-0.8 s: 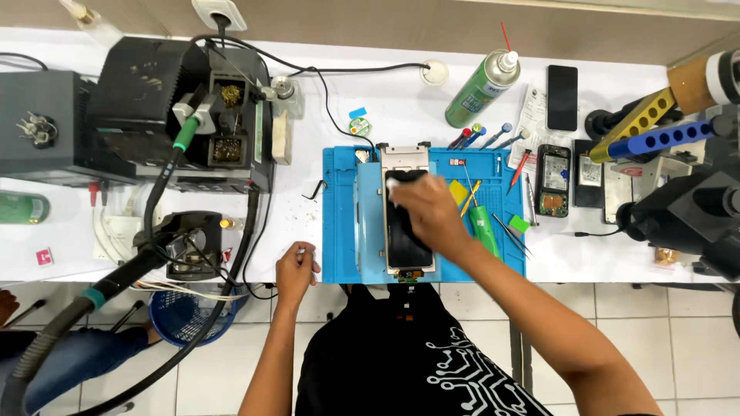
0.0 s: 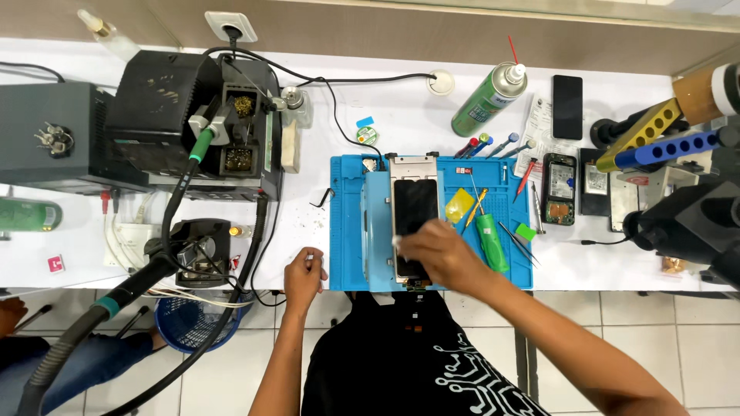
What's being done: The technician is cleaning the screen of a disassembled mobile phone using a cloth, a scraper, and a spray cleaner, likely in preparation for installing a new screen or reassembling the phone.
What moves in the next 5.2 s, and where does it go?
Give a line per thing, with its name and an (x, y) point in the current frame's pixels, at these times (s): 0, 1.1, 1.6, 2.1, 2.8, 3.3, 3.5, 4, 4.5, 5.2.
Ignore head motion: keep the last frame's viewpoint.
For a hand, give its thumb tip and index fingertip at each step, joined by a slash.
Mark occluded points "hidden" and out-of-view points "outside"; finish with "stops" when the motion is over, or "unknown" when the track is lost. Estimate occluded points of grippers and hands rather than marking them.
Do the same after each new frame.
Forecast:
small white cloth: (397, 242) (422, 257) (441, 275) (514, 179) (505, 180) stops
left hand: (317, 257)/(322, 257) (319, 258)/(325, 258) (320, 258)/(326, 258) (317, 264)/(325, 259) (358, 233)/(362, 240) (362, 235)/(367, 234) (371, 218)/(377, 213) (395, 194)/(395, 178) (396, 189)/(397, 180) (394, 182)/(394, 183)
right hand: (412, 243)/(400, 250) (432, 260)/(419, 268) (450, 278)/(437, 285) (519, 181)/(514, 170) (426, 292)/(448, 290) (447, 288)/(453, 272) (492, 255)/(482, 269) (411, 252)/(443, 231) (402, 260)/(447, 226) (400, 260)/(443, 226)

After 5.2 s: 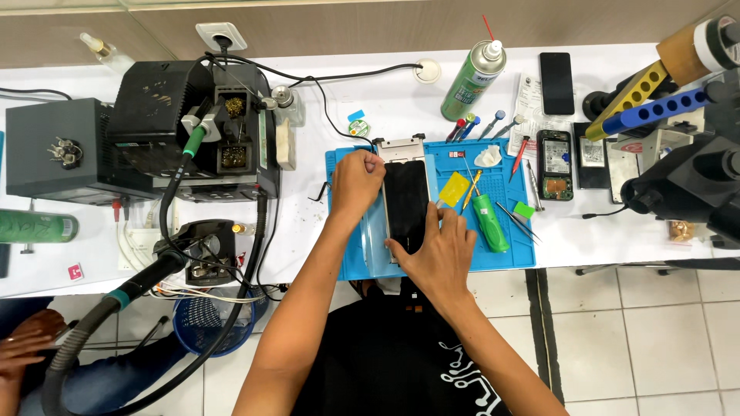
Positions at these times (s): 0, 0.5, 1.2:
black phone screen with flex cable: (407, 207) (407, 204) (429, 197)
right hand: (390, 242)/(429, 206) (389, 237)/(432, 202) (417, 227)/(444, 201)

